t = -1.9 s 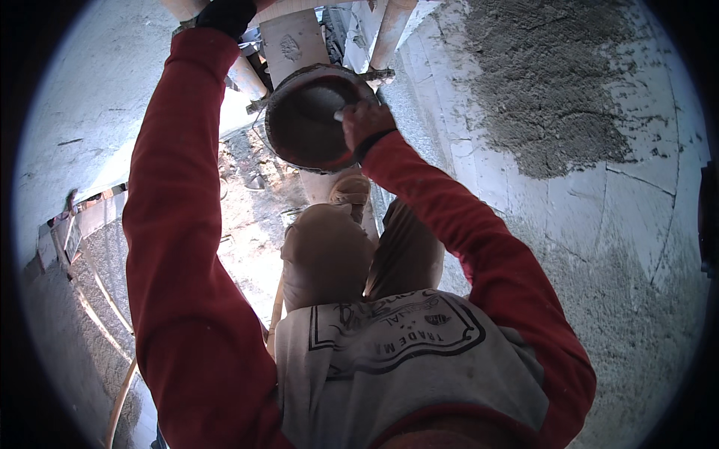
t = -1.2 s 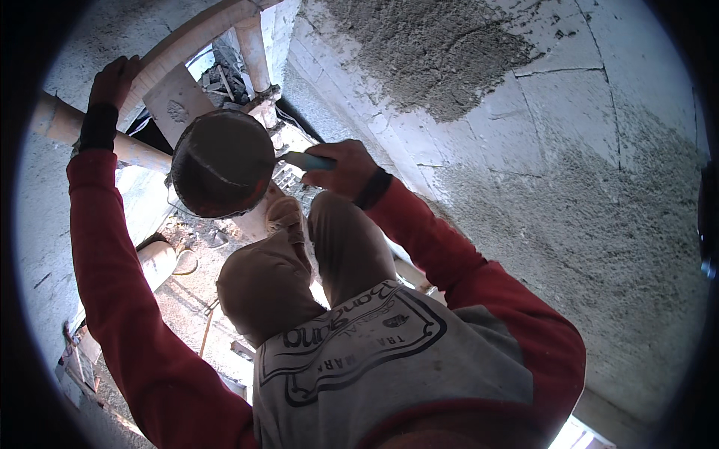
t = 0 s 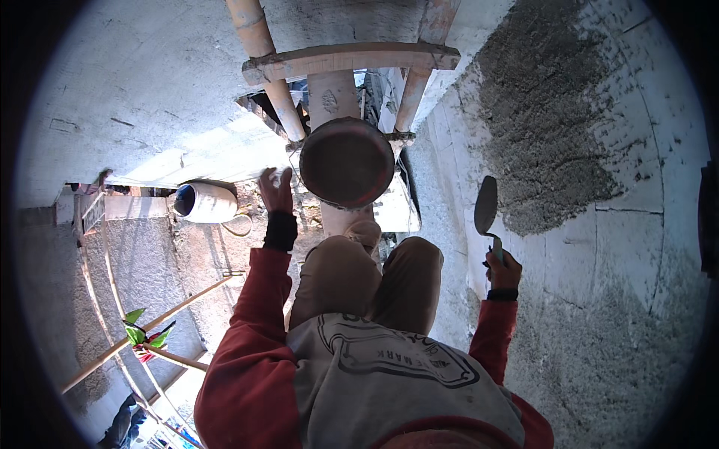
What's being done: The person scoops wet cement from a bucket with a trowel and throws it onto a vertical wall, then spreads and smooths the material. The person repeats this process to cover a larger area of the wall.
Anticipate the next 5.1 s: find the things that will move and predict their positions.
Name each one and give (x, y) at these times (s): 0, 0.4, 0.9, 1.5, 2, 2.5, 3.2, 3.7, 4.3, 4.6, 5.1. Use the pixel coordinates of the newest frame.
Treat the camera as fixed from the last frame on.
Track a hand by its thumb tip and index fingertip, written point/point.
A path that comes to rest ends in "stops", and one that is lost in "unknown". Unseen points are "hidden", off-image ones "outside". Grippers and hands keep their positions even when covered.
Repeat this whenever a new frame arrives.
steel trowel with teal handle: (484, 222) (465, 198) (465, 212) (467, 217) (401, 169) (360, 172) (456, 226) (453, 173) (359, 182) (374, 171) (575, 268)
left hand: (290, 167)/(276, 164) (317, 193)/(320, 193) (320, 187)/(322, 187) (318, 188)/(317, 184) (320, 188)/(316, 184) (328, 195)/(322, 193) (315, 200)/(313, 194) (319, 193)/(315, 189) (322, 196)/(316, 196) (305, 196)/(309, 190) (310, 194)/(302, 187)
right hand: (490, 253)/(490, 252) (469, 233)/(471, 229) (468, 245)/(472, 245) (471, 246)/(479, 242) (425, 191)/(428, 182) (381, 178)/(388, 177) (471, 253)/(464, 255) (481, 205)/(486, 194) (385, 192)/(387, 188) (399, 204)/(406, 188) (562, 300)/(560, 296)

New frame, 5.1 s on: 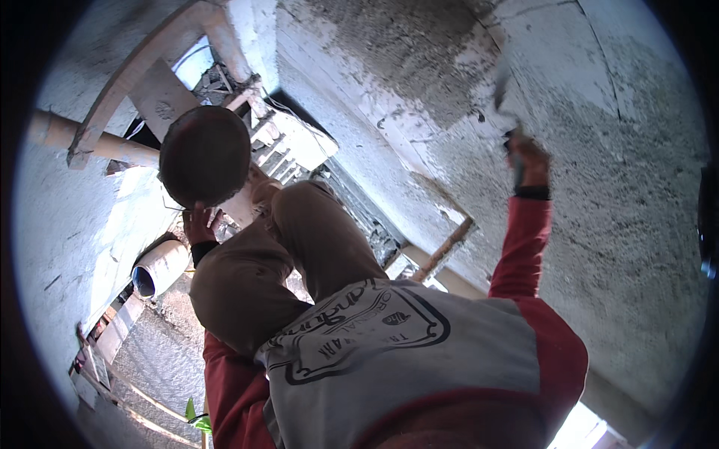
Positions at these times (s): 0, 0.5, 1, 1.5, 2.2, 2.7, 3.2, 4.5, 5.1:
steel trowel with teal handle: (500, 101) (299, 121) (213, 151) (221, 142) (558, 128) (215, 148) (222, 155) (391, 135) (269, 106)
left hand: (199, 204)/(192, 202) (195, 204)/(196, 199) (192, 229)/(190, 224) (186, 249)/(183, 243) (190, 206)/(197, 200) (192, 219)/(194, 214) (190, 259)/(191, 256) (195, 202)/(195, 199) (225, 189)/(215, 183)
right hand: (505, 141)/(501, 137) (336, 140)/(340, 123) (225, 157)/(232, 149) (258, 155)/(248, 138) (568, 172)/(562, 162) (247, 143)/(245, 136) (244, 147)/(243, 149) (422, 166)/(417, 160) (305, 124)/(309, 112)

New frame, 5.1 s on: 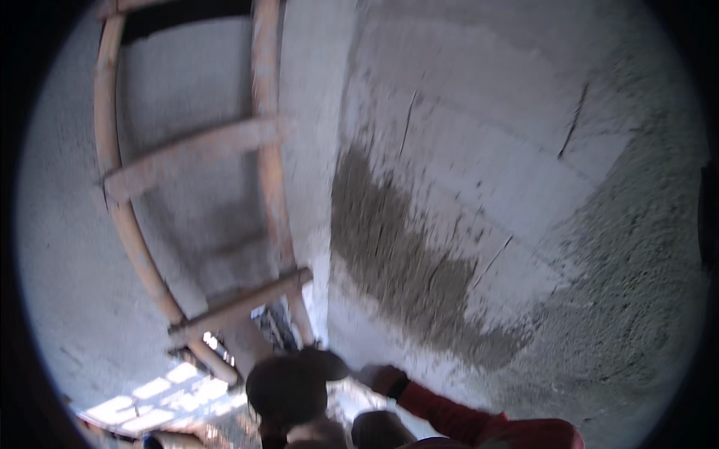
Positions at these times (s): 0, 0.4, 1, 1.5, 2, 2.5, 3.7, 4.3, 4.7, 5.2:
steel trowel with teal handle: (335, 368) (348, 369) (386, 368) (284, 318) (269, 283) (474, 15) (436, 188) (337, 303) (291, 286) (448, 30)
round dark cement bucket: (286, 390) (284, 393) (283, 386) (246, 324) (217, 275) (260, 322) (201, 315) (265, 233) (201, 243) (219, 271)
left hand: (289, 420)/(280, 413) (278, 412)/(273, 408) (280, 418)/(270, 410) (246, 396)/(233, 377) (211, 385)/(194, 359) (248, 421)/(230, 392) (197, 421)/(184, 393) (234, 393)/(209, 352) (188, 382)/(173, 350) (201, 390)/(183, 355)
right hand: (362, 382)/(363, 374) (366, 383)/(373, 376) (413, 386)/(419, 378) (323, 329)/(320, 318) (355, 294)/(339, 298) (537, 28)/(522, 26) (473, 206)/(471, 213) (382, 319)/(379, 313) (408, 267)/(391, 284) (508, 44)/(497, 42)

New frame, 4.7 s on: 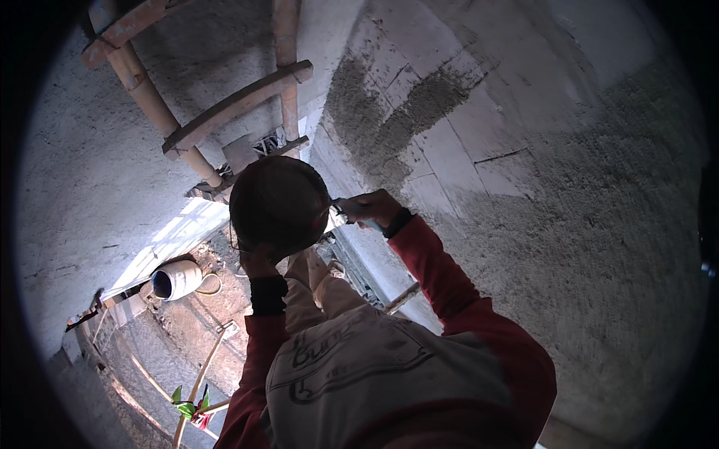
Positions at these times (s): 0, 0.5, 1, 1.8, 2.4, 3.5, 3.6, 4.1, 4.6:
steel trowel with teal handle: (308, 204) (432, 88) (321, 203) (438, 54) (307, 193) (328, 202) (327, 207) (444, 108) (366, 187)
round dark cement bucket: (280, 207) (283, 206) (307, 196) (261, 215) (294, 190) (313, 200) (313, 202) (306, 208) (317, 214)
left hand: (267, 244)/(254, 229) (267, 243)/(254, 227) (287, 236)/(273, 215) (245, 252)/(236, 241) (274, 230)/(261, 210) (290, 241)/(276, 219) (292, 244)/(275, 221) (285, 246)/(270, 226) (296, 251)/(282, 228)
right hand: (352, 206)/(346, 206) (459, 130)/(462, 115) (348, 215)/(345, 205) (443, 95)/(443, 91) (336, 206)/(330, 194) (353, 213)/(349, 203) (359, 220)/(354, 208) (471, 134)/(464, 133) (410, 188)/(405, 178)

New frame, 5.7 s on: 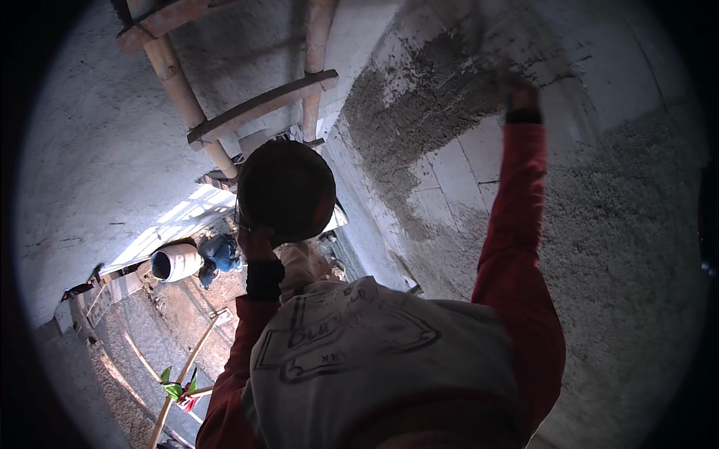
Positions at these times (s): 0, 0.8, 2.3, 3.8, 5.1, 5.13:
steel trowel with teal handle: (481, 51) (332, 178) (316, 162) (323, 163) (327, 188) (329, 188)
round dark cement bucket: (286, 192) (311, 177) (293, 182) (293, 181) (312, 182) (313, 181)
left hand: (266, 226)/(253, 206) (289, 210)/(278, 194) (272, 214)/(259, 197) (271, 215)/(261, 199) (293, 213)/(279, 193) (293, 213)/(278, 192)
right hand: (490, 82)/(490, 81) (360, 192)/(355, 181) (346, 182)/(342, 167) (369, 172)/(364, 168) (357, 193)/(355, 185) (353, 196)/(352, 189)

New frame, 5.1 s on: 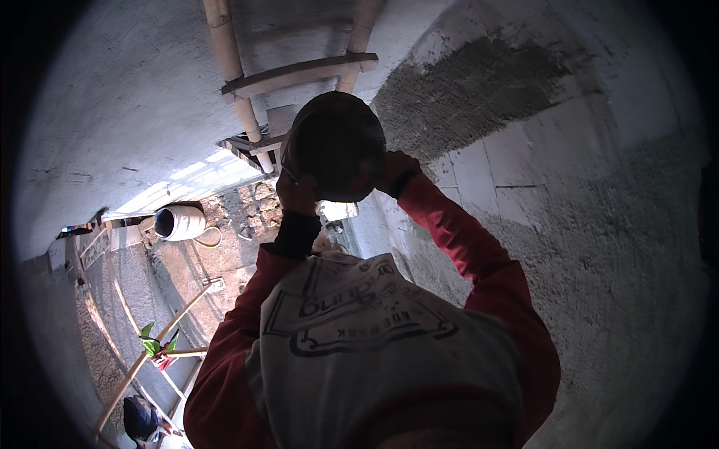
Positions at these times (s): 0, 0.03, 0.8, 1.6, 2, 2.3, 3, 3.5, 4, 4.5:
steel trowel with teal handle: (348, 157) (350, 158) (496, 16) (353, 145) (376, 97) (570, 6) (349, 156) (316, 150) (472, 32) (350, 152)
round dark cement bucket: (335, 147) (337, 146) (292, 137) (327, 132) (300, 136) (297, 139) (330, 144) (281, 164) (288, 162) (329, 143)
left hand: (311, 173)/(301, 152) (310, 172)/(300, 151) (267, 167)/(257, 152) (302, 160)/(293, 138) (280, 165)/(271, 146) (280, 171)/(269, 149) (305, 172)/(297, 151) (262, 194)/(248, 182) (266, 190)/(255, 177) (304, 171)/(295, 150)
right hand: (377, 167)/(376, 160) (372, 170)/(372, 164) (508, 49)/(512, 45) (370, 157)/(368, 150) (425, 110)/(414, 113) (575, 41)/(575, 39) (376, 170)/(370, 162) (362, 156)/(354, 149) (484, 69)/(487, 57) (377, 164)/(375, 155)

